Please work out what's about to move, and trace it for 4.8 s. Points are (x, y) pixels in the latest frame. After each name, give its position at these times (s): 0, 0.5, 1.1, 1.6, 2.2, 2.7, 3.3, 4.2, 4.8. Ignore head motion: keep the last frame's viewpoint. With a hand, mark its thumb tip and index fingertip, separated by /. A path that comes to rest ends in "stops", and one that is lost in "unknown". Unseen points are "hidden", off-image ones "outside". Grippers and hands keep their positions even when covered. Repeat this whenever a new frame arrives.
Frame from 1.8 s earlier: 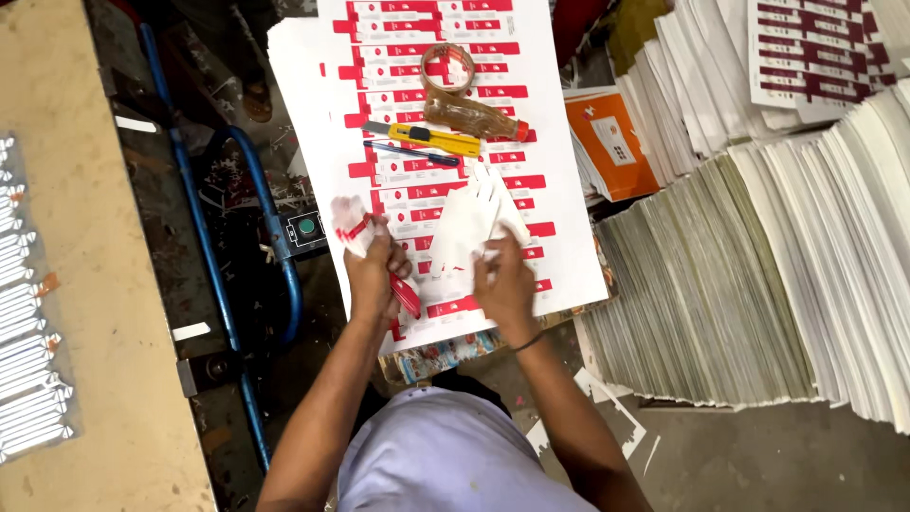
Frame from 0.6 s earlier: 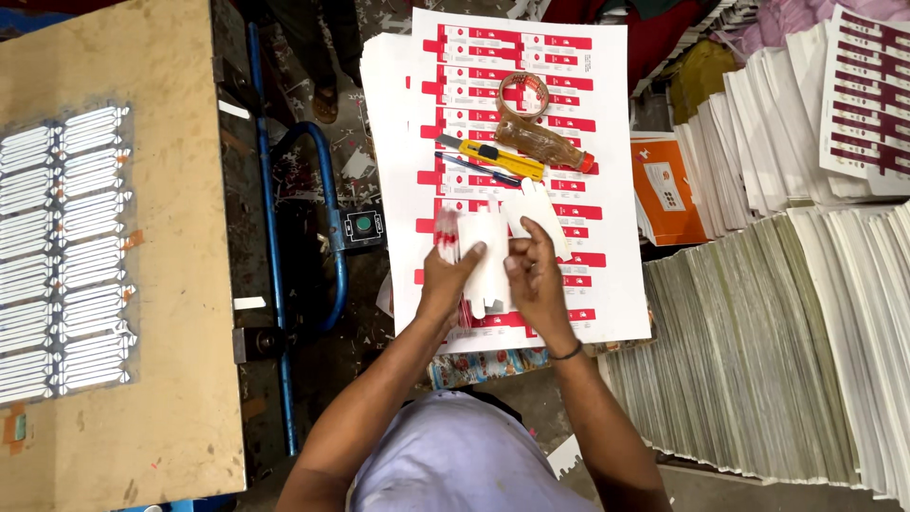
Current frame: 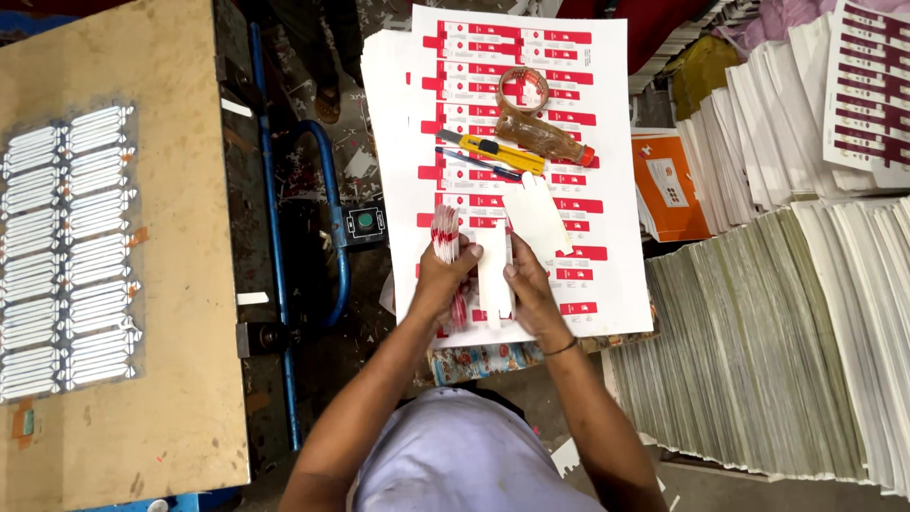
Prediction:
bundle of folded red and white cartons: (451, 265) (432, 265) (437, 266) (435, 267) (440, 264) (433, 263) (444, 266) (468, 257) (489, 264)
red and white carton blank: (492, 270) (475, 256) (480, 260) (460, 250) (476, 259) (450, 267) (468, 289) hidden hidden
red and white carton blank: (537, 220) (537, 220) (537, 220) (537, 220) (537, 220) (537, 220) (537, 220) (551, 227) (533, 245)
left hand: (478, 251)/(470, 245) (456, 252)/(446, 236) (468, 257)/(452, 231) (455, 244)/(454, 237) (448, 242)/(448, 231) (454, 241)/(448, 230) (456, 245)/(461, 238) (483, 234)/(484, 232) (510, 247)/(516, 247)
right hand: (509, 264)/(505, 231) (464, 305)/(512, 233) (492, 283)/(516, 233) (474, 284)/(475, 259) (492, 271)/(507, 244) (476, 294)/(462, 275) (471, 281)/(479, 257) (558, 243)/(594, 208) (530, 257)/(557, 215)

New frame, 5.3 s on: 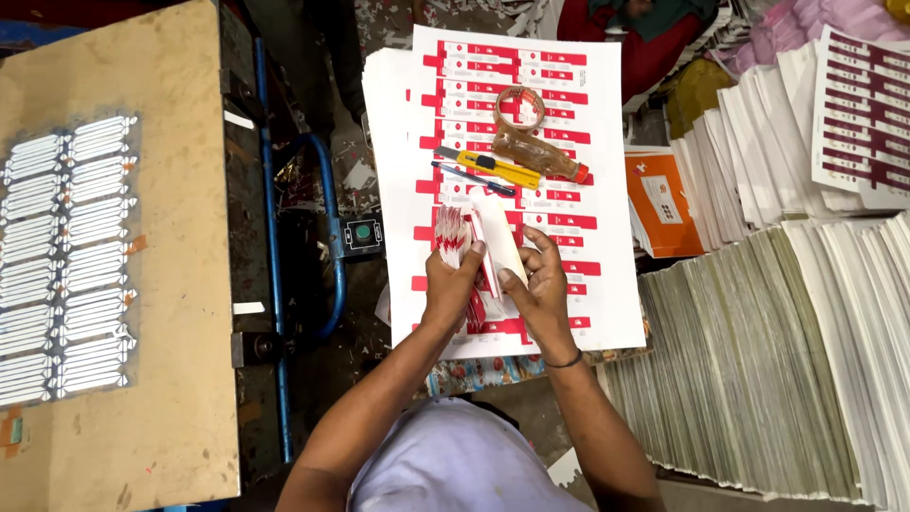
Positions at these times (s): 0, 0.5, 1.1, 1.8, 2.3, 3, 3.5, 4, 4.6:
bundle of folded red and white cartons: (459, 269) (437, 264) (429, 271) (420, 273) (426, 280) (429, 289) (479, 298) (485, 305) (453, 392)
red and white carton blank: (498, 246) (466, 243) (458, 253) (437, 267) (454, 280) hidden hidden hidden hidden
red and white carton blank: hidden (529, 236) (517, 257) (517, 257) (517, 257) (527, 245) (521, 274) (535, 294) (482, 455)
left hand: (482, 247)/(483, 251) (451, 241)/(454, 242) (451, 248)/(447, 243) (441, 251)/(439, 250) (426, 256)/(440, 253) (445, 264)/(444, 269) (496, 277)/(494, 278) (499, 286)/(500, 282) (475, 382)/(476, 369)
right hand: (505, 269)/(528, 229) (547, 259)/(564, 247) (472, 279)/(492, 236) (458, 301)/(449, 268) (471, 279)/(482, 260) (537, 271)/(518, 252) (515, 280)/(522, 253) (520, 308)/(531, 270) (499, 424)/(505, 433)

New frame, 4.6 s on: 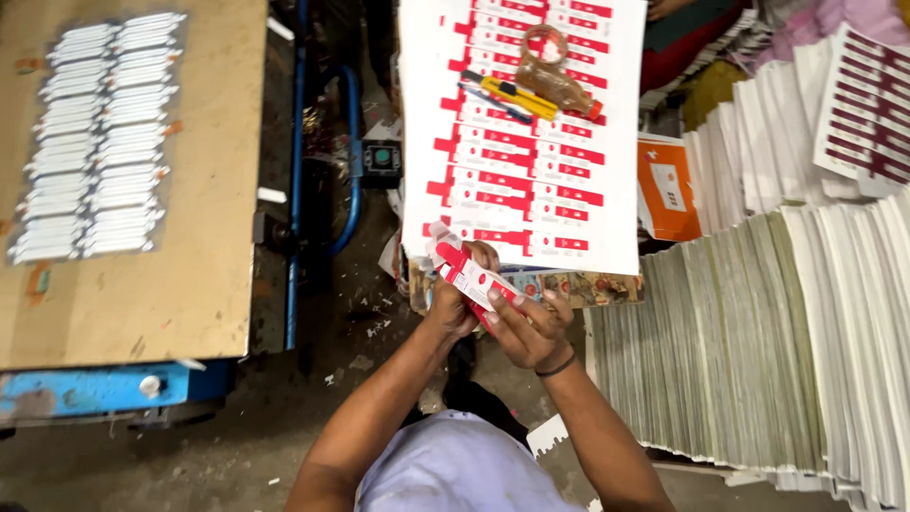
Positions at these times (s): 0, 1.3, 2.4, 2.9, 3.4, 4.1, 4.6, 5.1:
bundle of folded red and white cartons: (455, 277) (344, 276) (152, 210) (116, 253) (106, 256) (174, 255) (201, 192) (173, 212)
red and white carton blank: (479, 282) (326, 257) (75, 147) (14, 192) (27, 222) (96, 191) (87, 112) (106, 138)
left hand: (477, 268)/(479, 263) (347, 249)/(326, 245) (132, 186)/(130, 187) (84, 232)/(79, 223) (63, 238)/(68, 227) (132, 241)/(146, 233) (192, 170)/(194, 175) (177, 194)/(170, 194)
right hand: (492, 311)/(497, 314) (373, 255)/(362, 237) (180, 169)/(156, 143) (144, 180)/(132, 183) (157, 192)/(134, 202) (202, 201)/(172, 201) (194, 161)/(173, 151) (218, 163)/(195, 156)

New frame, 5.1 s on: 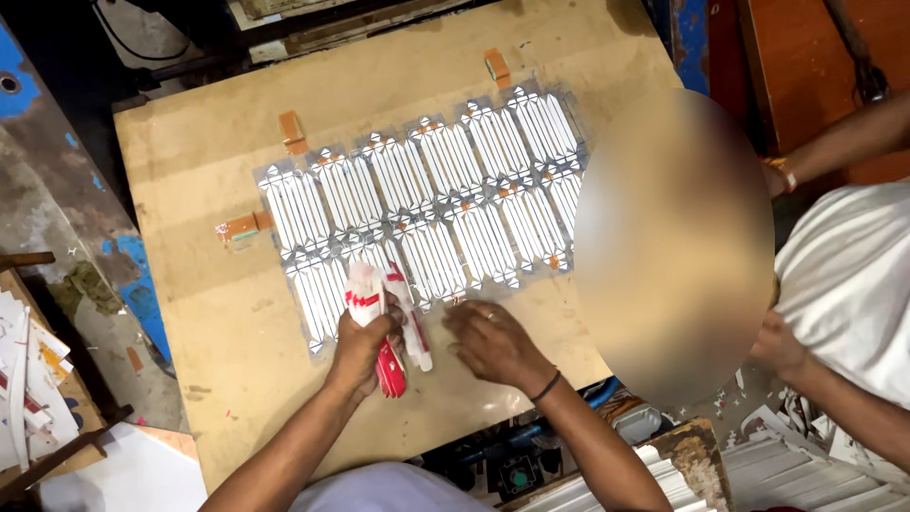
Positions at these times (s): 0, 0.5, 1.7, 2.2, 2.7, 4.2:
bundle of folded red and white cartons: (375, 329) (355, 300) (404, 284) (427, 259) (427, 260) (390, 308)
red and white carton blank: (407, 316) (387, 269) (458, 274) (475, 246) (467, 248) (432, 289)
left hand: (397, 317)/(395, 301) (374, 287)/(368, 265) (429, 277)/(427, 263) (449, 253)/(447, 244) (453, 255)/(452, 242) (415, 297)/(410, 284)
right hand: (453, 344)/(448, 316) (413, 303)/(414, 272) (475, 269)/(472, 243) (492, 238)/(492, 220) (482, 238)/(473, 227) (436, 282)/(430, 255)

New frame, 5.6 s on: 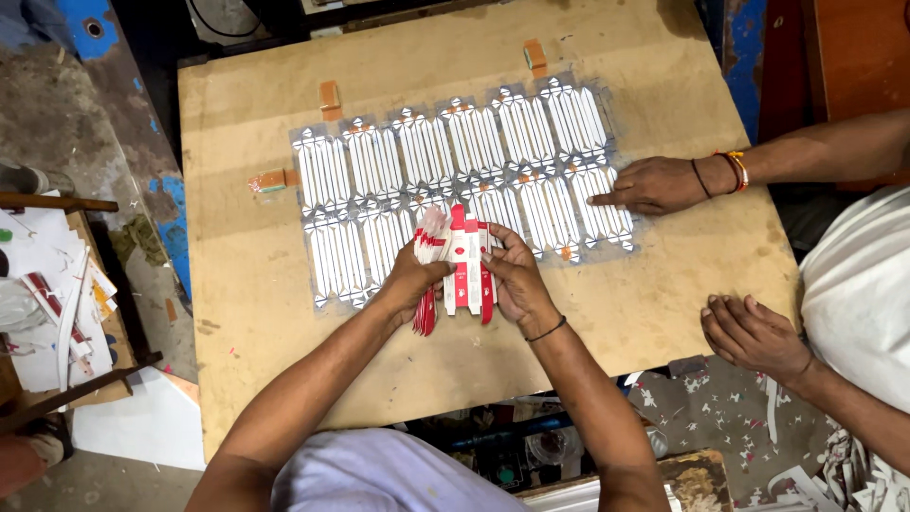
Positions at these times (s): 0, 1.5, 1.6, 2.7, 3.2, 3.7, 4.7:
bundle of folded red and white cartons: (428, 273) (405, 250) (403, 242) (452, 293) (446, 338) (447, 326) (419, 309)
red and white carton blank: (468, 265) (447, 237) (443, 228) (507, 291) (494, 345) (498, 326) (463, 294)
yellow utility knife: hidden hidden hidden outside outside outside (666, 279)
left hand: (454, 266)/(453, 247) (423, 240)/(421, 219) (421, 234)/(419, 211) (483, 300)/(496, 255) (467, 350)/(486, 310) (477, 324)/(479, 308) (444, 301)/(439, 279)
right hand: (483, 255)/(485, 227) (530, 189)/(528, 162) (531, 186)/(528, 159) outside outside outside (613, 261)/(601, 241)

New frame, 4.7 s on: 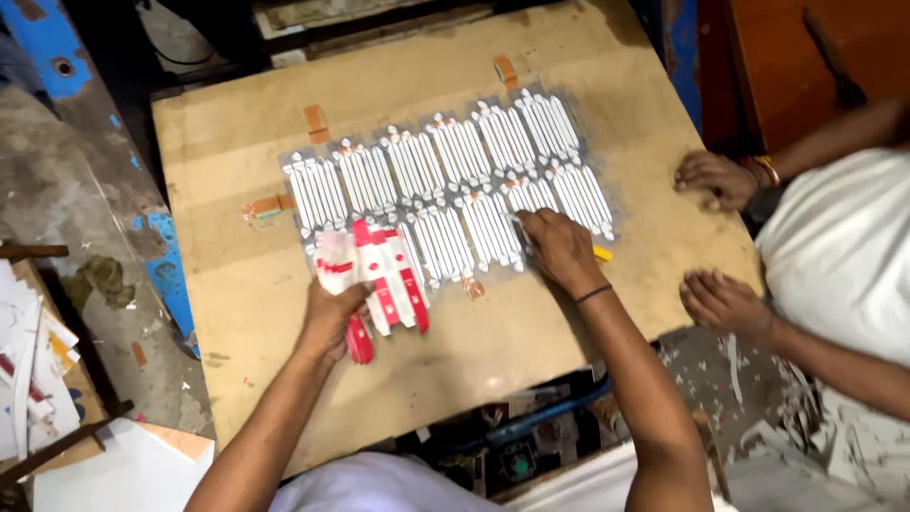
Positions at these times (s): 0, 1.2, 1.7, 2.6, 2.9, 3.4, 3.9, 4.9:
bundle of folded red and white cartons: (347, 296) (429, 245) (427, 247) (397, 253) (400, 257) (401, 258) (403, 252) (410, 252)
red and white carton blank: (391, 277) (474, 232) (471, 235) (436, 242) (438, 246) (439, 244) stops
yellow utility knife: (569, 243) (530, 251) (524, 250) (579, 220) (575, 194) (569, 204) (552, 158) (559, 185)
left hand: (372, 285)/(366, 265) (450, 238)/(446, 220) (450, 240)/(446, 224) (419, 243)/(415, 232) (421, 247)/(418, 235) (421, 244)/(418, 232) (422, 250)/(418, 234) (429, 244)/(425, 231)
right hand: (533, 234)/(520, 217) (502, 237)/(511, 202) (498, 240)/(504, 207) (522, 230)/(512, 221) (520, 225)/(507, 215) (515, 225)/(505, 222) (507, 216)/(502, 211) (518, 225)/(509, 221)

